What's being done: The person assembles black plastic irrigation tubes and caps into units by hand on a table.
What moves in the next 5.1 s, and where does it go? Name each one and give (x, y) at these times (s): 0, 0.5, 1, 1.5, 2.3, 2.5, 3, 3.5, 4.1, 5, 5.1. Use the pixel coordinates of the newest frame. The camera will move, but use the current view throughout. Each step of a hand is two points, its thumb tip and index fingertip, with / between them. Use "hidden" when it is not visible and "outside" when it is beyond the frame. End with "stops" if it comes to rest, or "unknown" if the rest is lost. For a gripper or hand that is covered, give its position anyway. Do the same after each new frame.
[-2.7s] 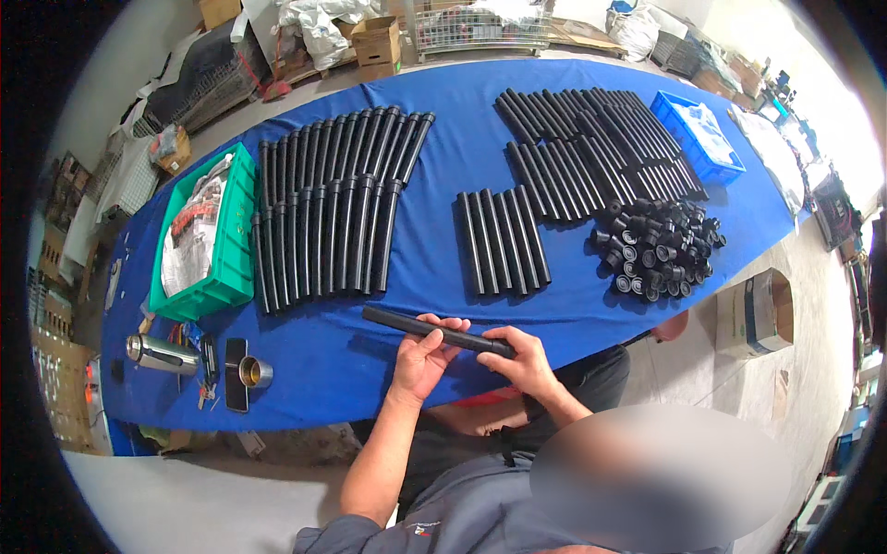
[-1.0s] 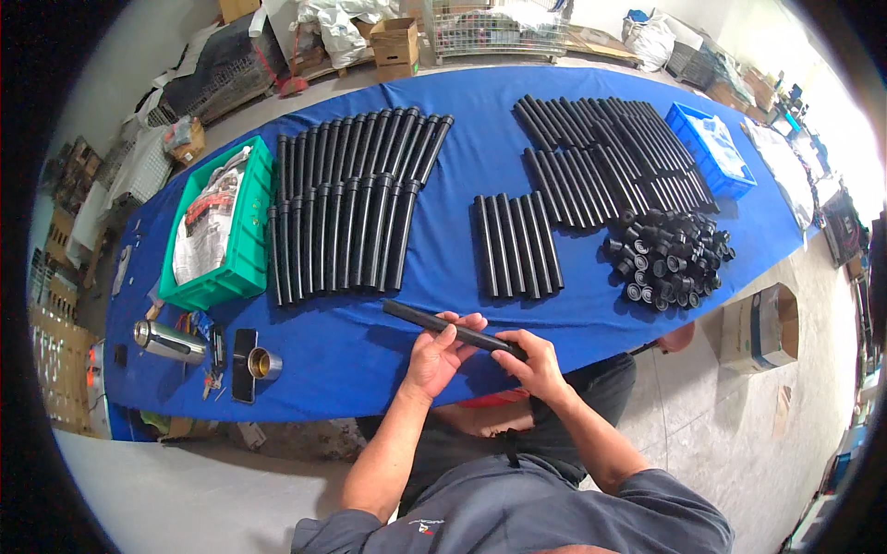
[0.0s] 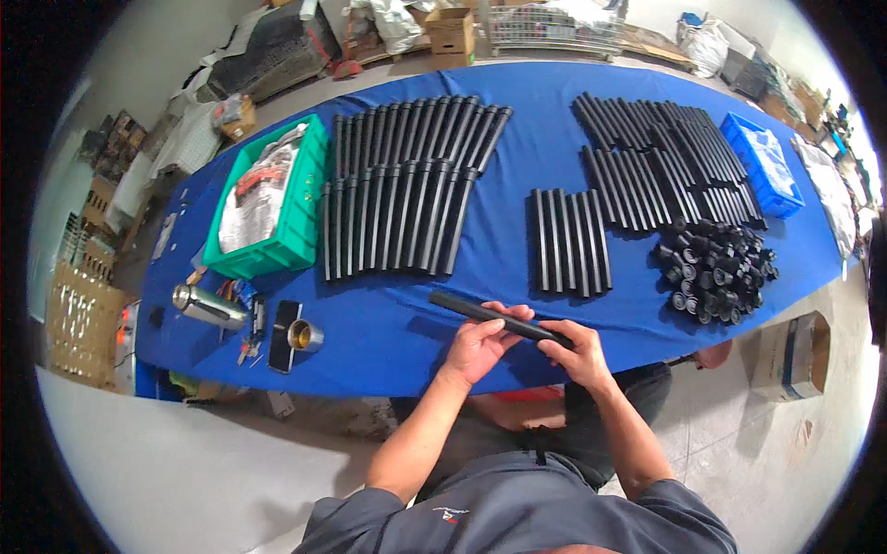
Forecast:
black plastic tube with cap: (500, 320) (506, 329) (488, 231) (468, 226) (469, 224) stops
black plastic tube: (541, 240) (541, 240) (541, 240) (541, 240) (541, 240) (541, 240) (541, 240) (542, 237) (514, 239) stops
left hand: (498, 322)/(503, 304) (507, 345)/(516, 319) (483, 254)/(476, 218) (476, 222)/(477, 195) (476, 217)/(477, 191) (477, 216)/(478, 190) (475, 214)/(477, 189) (524, 251)/(538, 238) (519, 248)/(503, 218) (518, 248)/(518, 232) (519, 247)/(519, 232)
right hand: (541, 343)/(542, 326) (547, 347)/(544, 331) (561, 322)/(559, 299) (557, 325)/(556, 306) (557, 325)/(553, 314) (556, 325)/(552, 315) (554, 326)/(550, 315) (553, 325)/(549, 315) (649, 255)/(647, 246) (621, 309)/(640, 285) (609, 316)/(622, 295)

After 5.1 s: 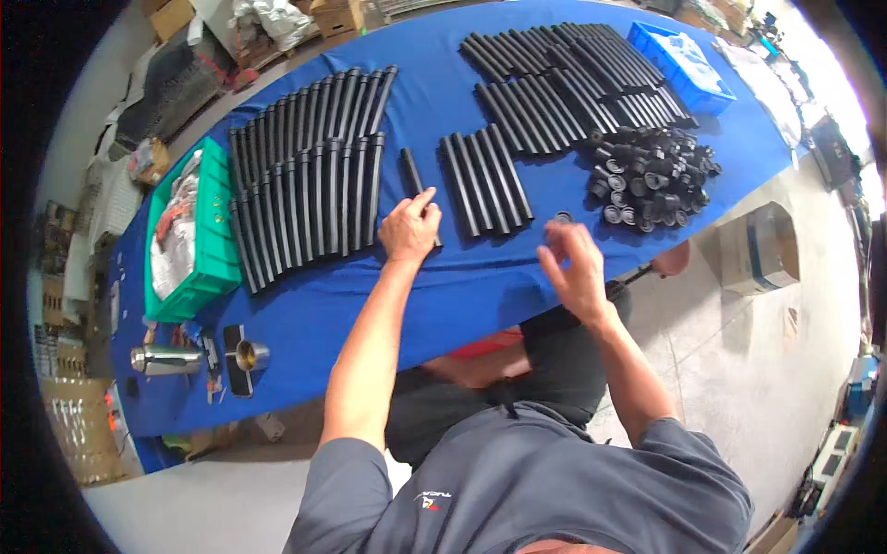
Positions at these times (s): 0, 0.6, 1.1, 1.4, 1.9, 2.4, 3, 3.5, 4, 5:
black plastic tube: (421, 197) (419, 292) (441, 290) (446, 302) (444, 306) (427, 283) (440, 296) (436, 293) (403, 282) (403, 282)
round black plastic cap: (563, 219) (563, 219) (563, 219) (563, 219) (563, 219) (563, 219) (563, 219) (563, 219) (559, 226) (488, 279)
left hand: (433, 204)/(430, 189) (436, 288)/(423, 279) (423, 301)/(413, 274) (426, 322)/(423, 301) (424, 327)/(419, 304) (420, 309)/(416, 286) (404, 311)/(428, 306) (420, 303)/(428, 275) (412, 280)/(416, 266) (448, 281)/(434, 268)
right hand: (541, 250)/(549, 225) (467, 311)/(449, 271) (460, 309)/(451, 273) (461, 315)/(451, 280) (463, 320)/(452, 289) (461, 318)/(450, 279) (469, 305)/(456, 275) (465, 312)/(463, 291) (541, 244)/(540, 218) (481, 293)/(480, 269)

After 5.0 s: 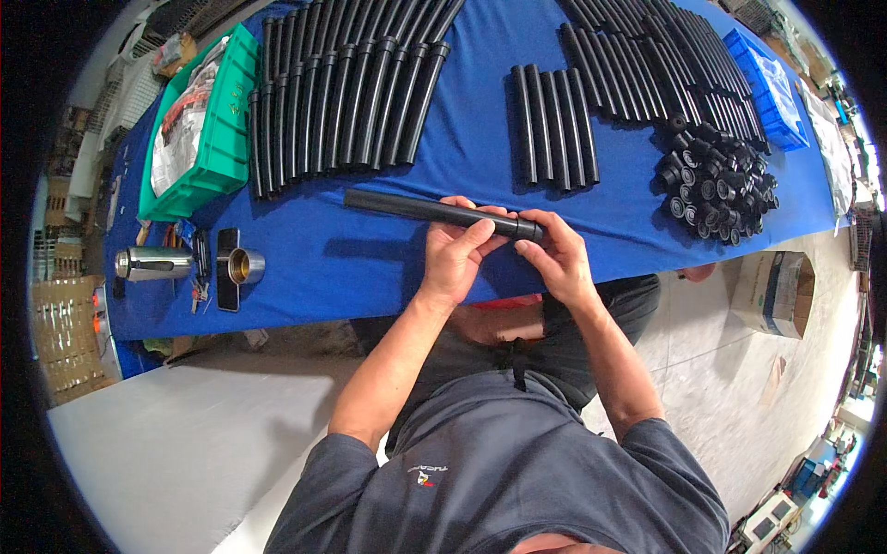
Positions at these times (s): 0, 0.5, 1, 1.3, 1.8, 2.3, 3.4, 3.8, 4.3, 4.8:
black plastic tube: (435, 212) (438, 209) (440, 202) (460, 206) (455, 209) (460, 211) (450, 214) (452, 215) (461, 212) (467, 208)
round black plastic cap: (529, 231) (529, 232) (531, 226) (543, 233) (538, 231) (543, 236) (529, 239) (533, 241) (547, 238) (553, 232)
left hand: (487, 222)/(474, 203) (489, 221)/(476, 202) (490, 213)/(480, 195) (452, 200)/(454, 185) (449, 204)/(453, 190) (450, 209)/(450, 192) (434, 212)/(437, 193) (439, 216)/(442, 196) (458, 213)/(459, 194) (472, 209)/(469, 193)
right hand: (519, 244)/(523, 217) (520, 242)/(525, 215) (522, 235)/(529, 210) (525, 240)/(533, 215) (520, 242)/(530, 213) (513, 242)/(523, 220) (500, 242)/(513, 220) (504, 248)/(514, 222) (518, 245)/(529, 222) (528, 234)/(535, 217)

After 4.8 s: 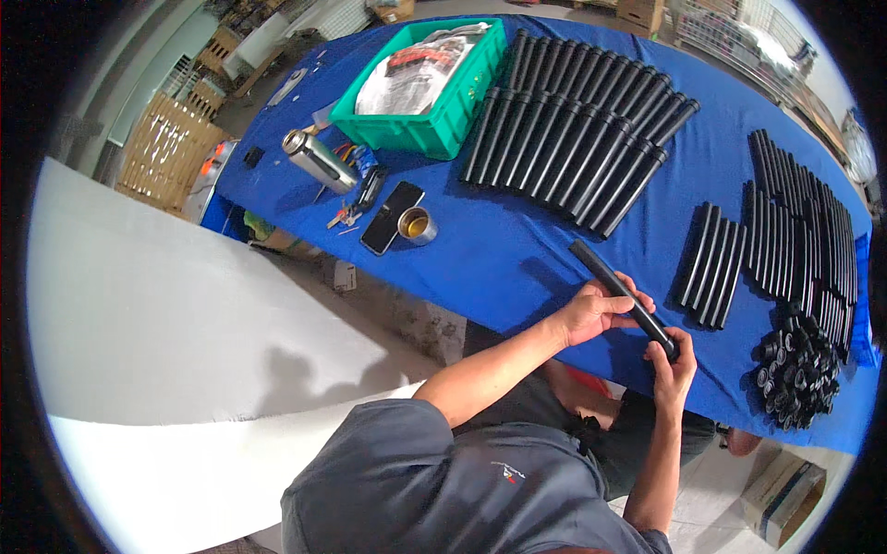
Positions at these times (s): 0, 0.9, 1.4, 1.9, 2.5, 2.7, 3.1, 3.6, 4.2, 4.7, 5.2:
black plastic tube: (622, 296) (626, 301) (622, 298) (622, 296) (624, 307) (615, 312) (646, 147) (659, 103) stops
round black plastic cap: (671, 350) (669, 357) (665, 353) (668, 350) (678, 349) (668, 321) (682, 130) (682, 80) (673, 89) stops
left hand: (629, 300)/(633, 286) (626, 302)/(631, 288) (623, 299)/(631, 287) (621, 297)/(629, 287) (617, 344)/(620, 333) (597, 323)/(608, 295) (625, 167)/(623, 145) (661, 102)/(650, 91) (657, 106)/(644, 88) (722, 166)/(715, 157) (679, 250)/(677, 226)
right hand: (652, 342)/(663, 331) (649, 346)/(658, 335) (646, 346)/(663, 331) (648, 342)/(660, 330) (659, 341)/(666, 329) (644, 325)/(649, 308) (578, 304)/(573, 290) (573, 308)/(561, 298) (571, 304)/(561, 297) (567, 304)/(561, 299) (547, 325)/(551, 315)

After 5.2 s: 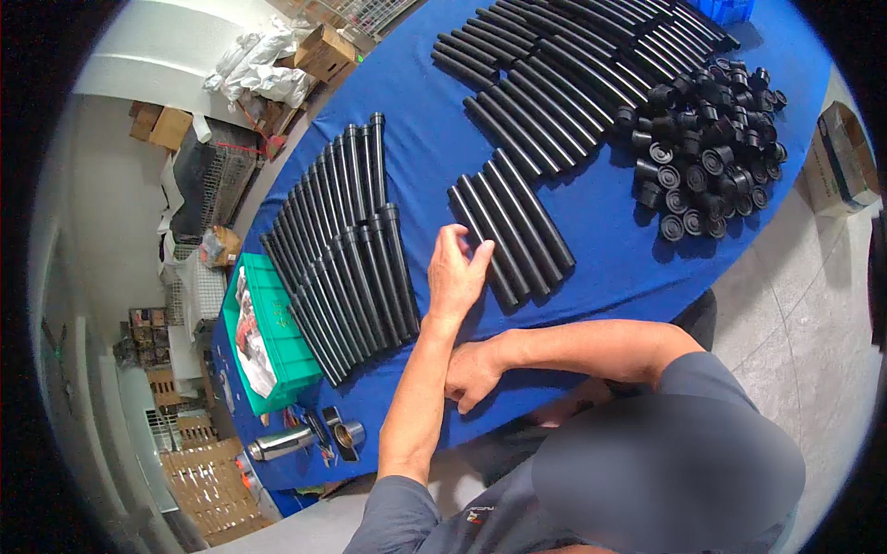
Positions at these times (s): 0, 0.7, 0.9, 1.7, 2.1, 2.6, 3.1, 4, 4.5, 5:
black plastic tube: (481, 245) (464, 251) (465, 249) (458, 248) (463, 354) (475, 384) (482, 393) (469, 386) (474, 389) (445, 379)
left hand: (485, 240)/(461, 227) (480, 244)/(452, 229) (484, 242)/(455, 228) (482, 236)/(479, 221) (499, 342)/(477, 327) (471, 376)/(442, 356) (473, 397)/(466, 375) (447, 377)/(465, 366) (475, 379)/(479, 356) (460, 365)/(456, 346)
right hand: (463, 410)/(464, 396) (621, 131)/(623, 114) (629, 119)/(629, 109) (624, 271)/(630, 214) (547, 366)/(526, 326) (504, 382)/(486, 354) (506, 390)/(484, 367) (512, 387)/(491, 359) (511, 381)/(487, 361) (603, 277)/(624, 238)

